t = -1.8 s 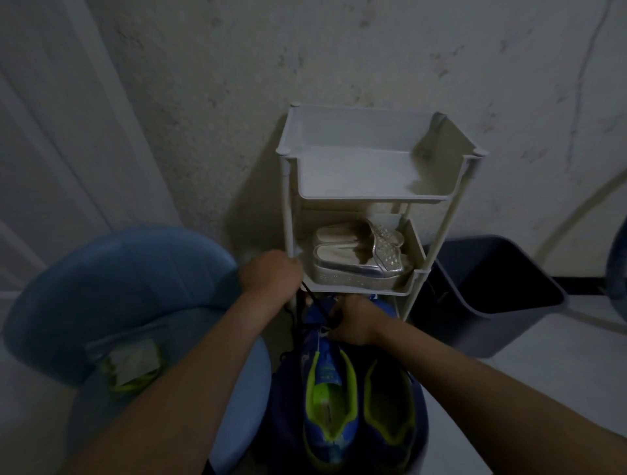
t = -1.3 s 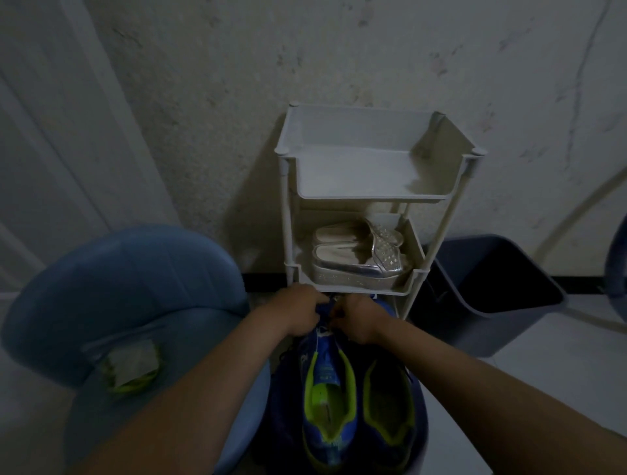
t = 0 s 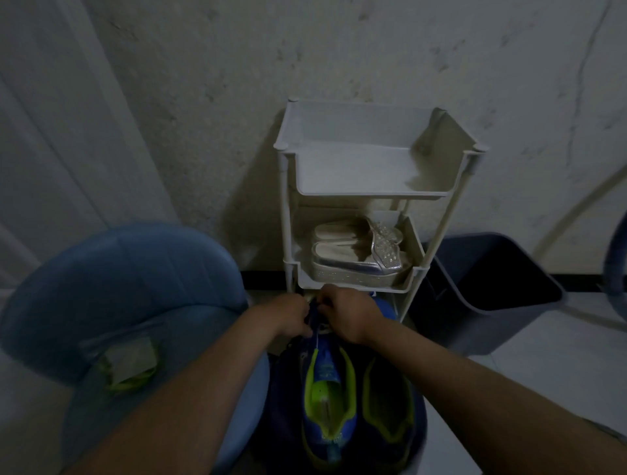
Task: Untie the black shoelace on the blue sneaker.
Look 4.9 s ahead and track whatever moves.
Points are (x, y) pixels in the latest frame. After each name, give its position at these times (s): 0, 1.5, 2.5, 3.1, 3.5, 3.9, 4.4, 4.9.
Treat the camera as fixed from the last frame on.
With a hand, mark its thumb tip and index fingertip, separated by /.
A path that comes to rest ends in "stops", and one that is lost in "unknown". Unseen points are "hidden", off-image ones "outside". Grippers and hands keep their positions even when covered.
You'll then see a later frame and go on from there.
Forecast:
black shoelace: (313, 311) (329, 271) (328, 267) (332, 265) (331, 275) (325, 262) (349, 262) (393, 301)
left hand: (311, 332)/(302, 328) (327, 289)/(327, 307) (321, 286)/(320, 297) (328, 272)/(334, 287) (327, 275)/(332, 290) (334, 225)/(345, 247) (303, 241)/(317, 239) (380, 329)/(389, 346)
right hand: (318, 304)/(320, 302) (337, 245)/(334, 262) (347, 263)/(340, 275) (335, 305)/(330, 303) (346, 299)/(351, 306) (320, 299)/(326, 251) (379, 268)/(363, 267) (401, 286)/(402, 284)

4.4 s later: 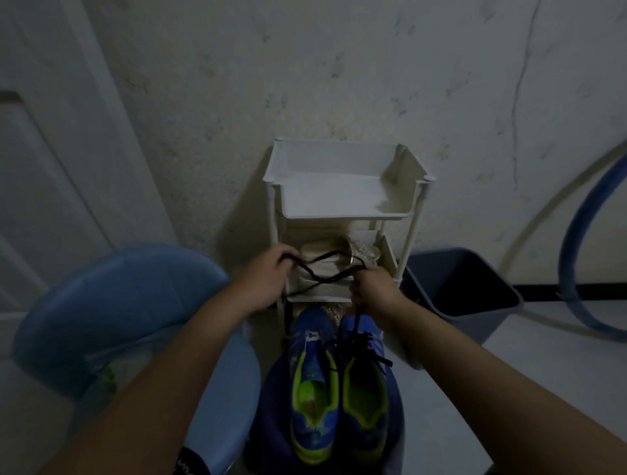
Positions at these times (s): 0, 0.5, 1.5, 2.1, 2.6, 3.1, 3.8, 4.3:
black shoelace: (328, 274) (364, 304) (334, 382) (326, 389) stops
black shoelace: (362, 350) (362, 350) (355, 374) (366, 348) (368, 348) (378, 320) (354, 308) (368, 345)
left hand: (288, 257)/(300, 255) (354, 329)/(361, 342) (338, 383)/(343, 386) (357, 348)/(365, 344) (359, 358)/(363, 352) (360, 356)/(361, 355) (347, 293)/(348, 294) (313, 318)/(324, 292)
right hand: (353, 278)/(339, 278) (369, 291)/(368, 288) (366, 383)/(352, 367) (379, 366)/(373, 343) (383, 334)/(383, 337) (399, 287)/(399, 295) (370, 346)/(363, 319) (390, 323)/(381, 319)

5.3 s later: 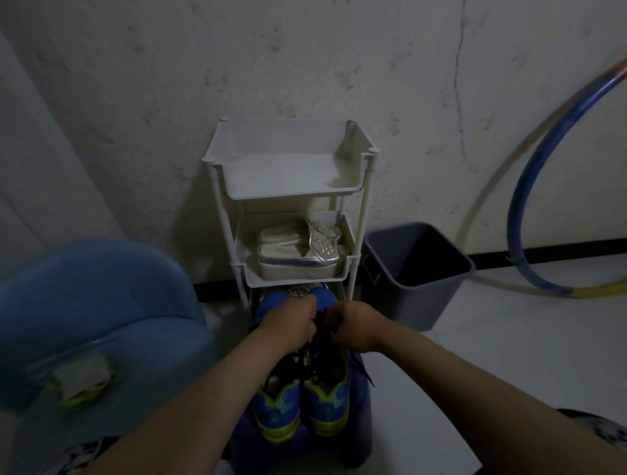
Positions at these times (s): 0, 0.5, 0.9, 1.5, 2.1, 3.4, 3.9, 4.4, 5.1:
black shoelace: (323, 328) (320, 326) (320, 327) (320, 323) (301, 328) (327, 320) (318, 327) (324, 308) (314, 317)
left hand: (311, 321)/(312, 315) (309, 314)/(315, 316) (316, 306)/(315, 314) (321, 302)/(317, 305) (264, 304)/(267, 290) (311, 337)/(312, 333) (315, 329)/(315, 330) (317, 331)/(314, 330) (321, 302)/(320, 303)
right hand: (327, 338)/(328, 326) (326, 335)/(327, 332) (324, 332)/(326, 330) (319, 320)/(324, 324) (317, 336)/(317, 329) (332, 298)/(333, 307) (321, 325)/(320, 324) (332, 287)/(329, 288) (313, 327)/(322, 330)

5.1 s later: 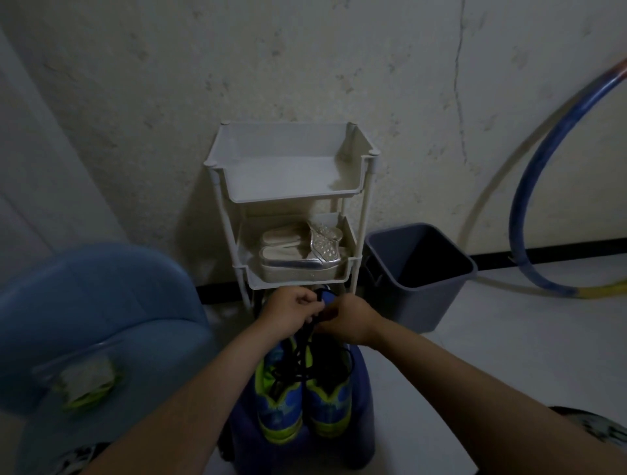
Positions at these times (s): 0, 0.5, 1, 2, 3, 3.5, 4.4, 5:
black shoelace: (315, 319) (338, 328) (330, 331) (320, 325) (317, 323) (316, 303) (309, 298) (301, 323)
left hand: (323, 304)/(321, 305) (312, 334)/(325, 319) (320, 331)/(327, 327) (311, 309)/(319, 316) (300, 291)/(313, 281) (300, 277)/(303, 287) (287, 270)/(292, 282) (264, 308)/(262, 288)
right hand: (315, 329)/(324, 332) (345, 295)/(357, 309) (343, 333)/(342, 333) (330, 335)/(328, 330) (323, 319)/(327, 323) (324, 324)/(329, 331) (323, 319)/(330, 328) (320, 337)/(317, 328)

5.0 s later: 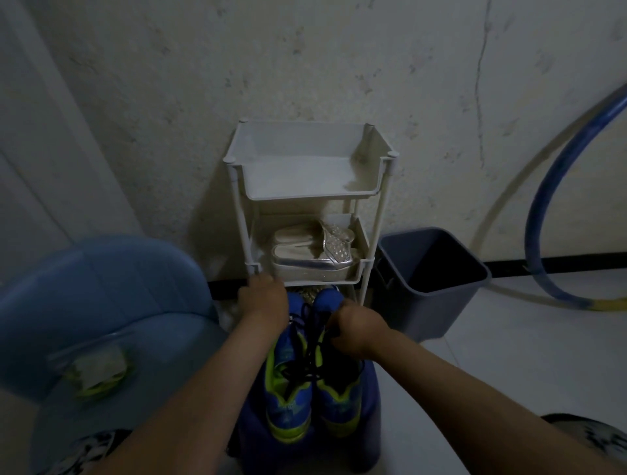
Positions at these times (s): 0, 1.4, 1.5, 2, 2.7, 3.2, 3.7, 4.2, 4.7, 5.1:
black shoelace: (312, 323) (335, 320) (339, 320) (338, 295) (340, 300) (335, 307) (342, 308) (345, 320) (349, 322) (343, 330)
left hand: (275, 306)/(275, 286) (329, 317)/(324, 320) (327, 327)/(322, 330) (332, 292)/(337, 296) (337, 312)/(330, 323) (330, 298)/(331, 305) (325, 331)/(328, 312) (327, 346)/(329, 324) (334, 326)/(338, 319) (328, 320)/(329, 319)
right hand: (331, 337)/(327, 329) (334, 307)/(339, 314) (340, 301)/(343, 310) (333, 300)/(335, 301) (347, 274)/(345, 286) (331, 301)/(327, 295) (356, 284)/(356, 296) (348, 288)/(343, 299) (356, 315)/(357, 315) (343, 336)/(357, 334)

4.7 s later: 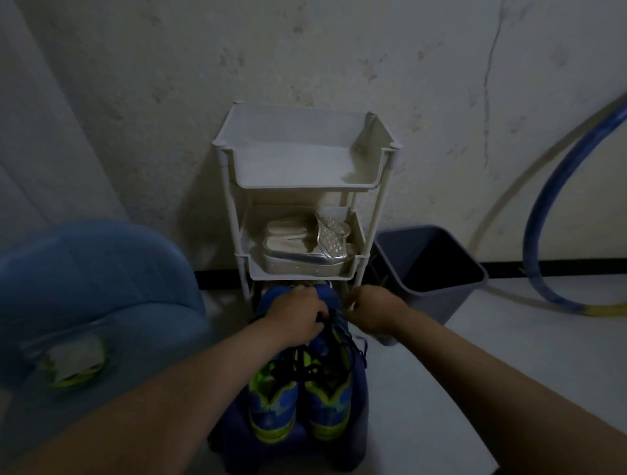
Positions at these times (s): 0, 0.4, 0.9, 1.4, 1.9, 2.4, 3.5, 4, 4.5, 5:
black shoelace: (340, 320) (333, 329) (324, 324) (324, 312) (322, 323) (323, 316) (316, 301) (319, 319) (303, 318) (324, 325)
left hand: (324, 324)/(328, 316) (318, 317)/(320, 316) (315, 308)/(325, 306) (317, 311)/(326, 301) (304, 294)/(312, 300) (316, 278)/(318, 285) (285, 249)/(287, 258) (316, 308)/(317, 310) (284, 300)/(289, 288) (313, 336)/(312, 320)
right hand: (348, 313)/(349, 314) (333, 335)/(348, 334) (324, 335)/(329, 325) (325, 314)/(329, 318) (328, 317)/(333, 317) (323, 310)/(330, 316) (327, 318)/(329, 320) (325, 316)/(326, 321) (320, 322)/(316, 322) (331, 306)/(334, 307)

